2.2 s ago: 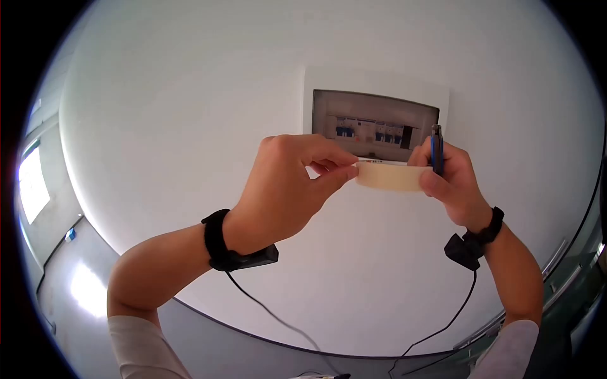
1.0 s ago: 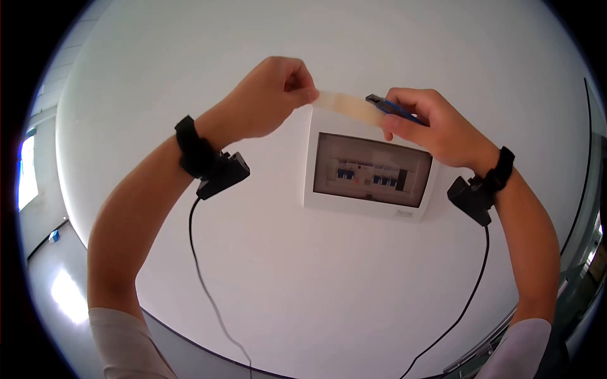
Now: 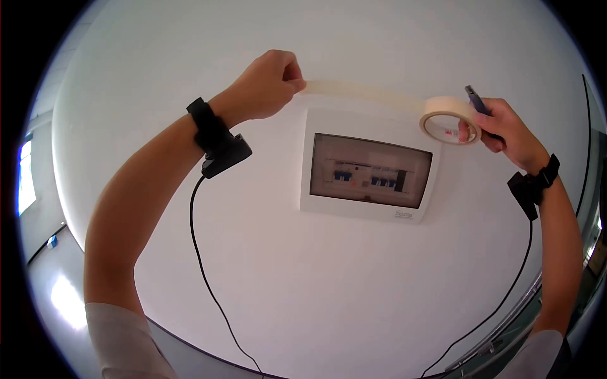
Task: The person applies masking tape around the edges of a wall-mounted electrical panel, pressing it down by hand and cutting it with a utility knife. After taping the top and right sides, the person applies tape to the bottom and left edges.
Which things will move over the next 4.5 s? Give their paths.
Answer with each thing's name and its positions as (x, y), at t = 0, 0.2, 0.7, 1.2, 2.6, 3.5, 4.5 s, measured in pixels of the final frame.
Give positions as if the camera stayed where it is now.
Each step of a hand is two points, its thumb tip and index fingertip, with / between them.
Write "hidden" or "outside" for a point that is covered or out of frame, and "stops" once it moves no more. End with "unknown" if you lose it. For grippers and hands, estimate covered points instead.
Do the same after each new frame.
roll of beige masking tape: (451, 121) (450, 125) (440, 118) (429, 114) (424, 108) (425, 108) (468, 115)
blue utility knife: (483, 110) (484, 115) (467, 100) (455, 100) (448, 94) (444, 96) (485, 98)
left hand: (303, 79)/(289, 83) (295, 78)/(284, 82) (296, 92)/(286, 92) (296, 93)/(288, 94) (293, 88)/(283, 88) (287, 89)/(266, 83) (299, 91)/(276, 86)
right hand: (469, 114)/(469, 128) (482, 113)/(471, 129) (454, 124)/(460, 121) (436, 120)/(453, 118) (429, 116)/(452, 113) (427, 116)/(458, 117) (473, 103)/(482, 119)

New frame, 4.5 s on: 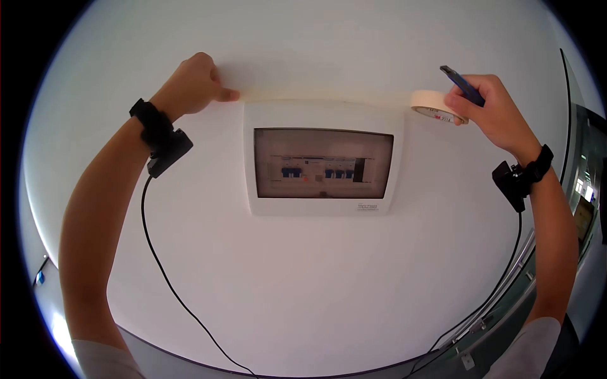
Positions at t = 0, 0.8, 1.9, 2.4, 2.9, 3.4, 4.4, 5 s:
roll of beige masking tape: (439, 106) (435, 110) (459, 125) (449, 118) (443, 116) stops
blue utility knife: (464, 86) (425, 82) (484, 106) (458, 93) (442, 87) (435, 84) (429, 83) (426, 82)
left hand: (233, 89)/(207, 88) (217, 73)/(188, 78) (221, 71)/(200, 70) (221, 76)/(201, 78) (223, 80)/(202, 84) (224, 87)/(203, 92) (226, 93)/(208, 98) (224, 95)/(209, 90)
right hand: (446, 93)/(457, 111) (427, 99)/(453, 98) (463, 121)/(470, 121) (437, 112)/(463, 122) (428, 108)/(459, 112) (429, 107)/(457, 106) (428, 108)/(457, 98) (428, 107)/(452, 91)

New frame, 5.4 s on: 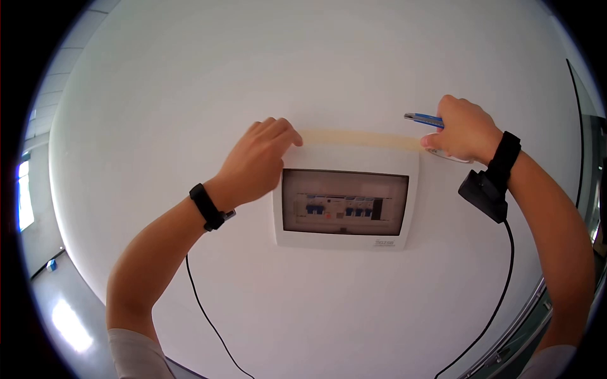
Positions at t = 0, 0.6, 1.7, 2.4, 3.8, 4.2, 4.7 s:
blue utility knife: (427, 119) (433, 115) (431, 116) (438, 114) (432, 112) (433, 113) (439, 115)
left hand: (271, 150)/(295, 144) (330, 150)/(346, 136) (412, 196)/(415, 149) (292, 185)/(293, 137) (405, 177)/(421, 142) (388, 166)/(405, 133) (269, 166)/(280, 132)
right hand: (429, 140)/(451, 124) (436, 139)/(456, 122) (430, 137)/(453, 132) (432, 132)/(454, 125) (430, 137)/(457, 138) (428, 135)/(451, 136) (432, 134)/(452, 125)

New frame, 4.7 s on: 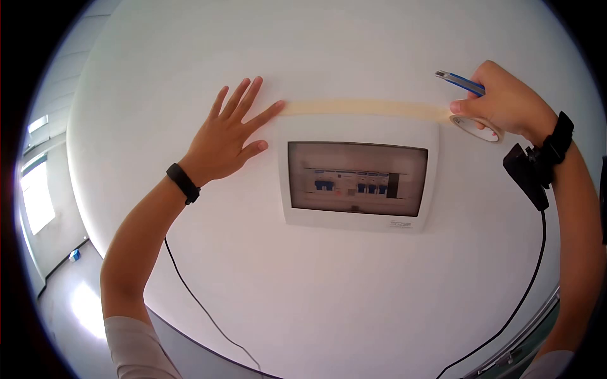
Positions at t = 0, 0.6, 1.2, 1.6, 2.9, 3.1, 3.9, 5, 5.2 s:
roll of beige masking tape: (476, 125) (476, 127) (471, 123) (475, 118) (478, 116) (477, 114) (477, 110) (487, 114) (488, 117)
blue utility knife: (463, 83) (461, 86) (460, 83) (465, 76) (477, 75) (474, 79) (481, 66) (464, 176) (457, 163)
left hand: (270, 138)/(281, 100) (387, 174)/(402, 120) (424, 145)/(441, 112) (419, 132)/(439, 102) (288, 110)/(281, 57) (288, 111)/(296, 60) (467, 112)/(465, 95) (471, 118)/(462, 100) (471, 120)/(464, 99)
right hand: (456, 104)/(477, 96) (458, 113)/(478, 115) (451, 111)/(481, 112) (454, 108)/(483, 105) (461, 105)/(488, 110) (459, 107)/(488, 111) (459, 102)/(491, 105) (465, 203)/(469, 189) (456, 184)/(462, 185)

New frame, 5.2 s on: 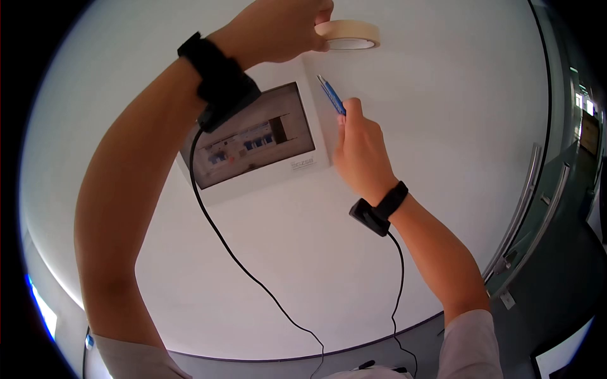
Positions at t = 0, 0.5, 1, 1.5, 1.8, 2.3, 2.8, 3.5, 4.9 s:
roll of beige masking tape: (347, 35) (341, 32) (339, 27) (339, 28) (336, 27) (331, 26) (323, 26) stops
blue utility knife: (333, 97) (322, 77) (324, 75) (319, 69) (317, 67) (320, 64) (318, 63) (319, 66) (324, 78)
left hand: (324, 45)/(312, 28) (323, 41)/(326, 16) (318, 40)/(317, 12) (312, 46)/(311, 20) (308, 42)/(307, 18) (309, 37)/(307, 18) (304, 38)/(297, 24) (301, 44)/(292, 32) (300, 45)/(296, 31)
right hand: (339, 119)/(345, 118) (323, 106)/(332, 99) (324, 95)/(335, 100) (318, 90)/(330, 93) (315, 86)/(328, 88) (316, 80)/(329, 82) (316, 80)/(326, 80) (316, 79)/(327, 78) (324, 96)/(334, 95)

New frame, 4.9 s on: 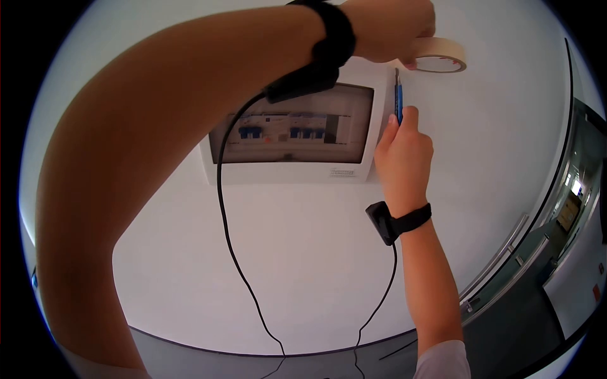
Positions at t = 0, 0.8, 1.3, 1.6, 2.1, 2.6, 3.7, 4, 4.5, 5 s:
roll of beige masking tape: (437, 55) (428, 64) (436, 65) (442, 65) (502, 88) (461, 244) (365, 324) (346, 336) (316, 348) (379, 349)
blue utility knife: (398, 99) (496, 114) (482, 62) (494, 71) (541, 111) (493, 245) (390, 314) (369, 324) (345, 343) (404, 346)
left hand: (411, 63)/(409, 46) (405, 71)/(402, 54) (390, 50)/(369, 36) (390, 49)/(365, 37) (388, 46)/(369, 38) (394, 62)/(368, 40) unknown
right hand: (391, 115)/(400, 119) (474, 107)/(475, 99) (438, 57)/(442, 58) (446, 60)/(451, 61) (526, 92)/(520, 101) (481, 250)/(474, 241) unknown

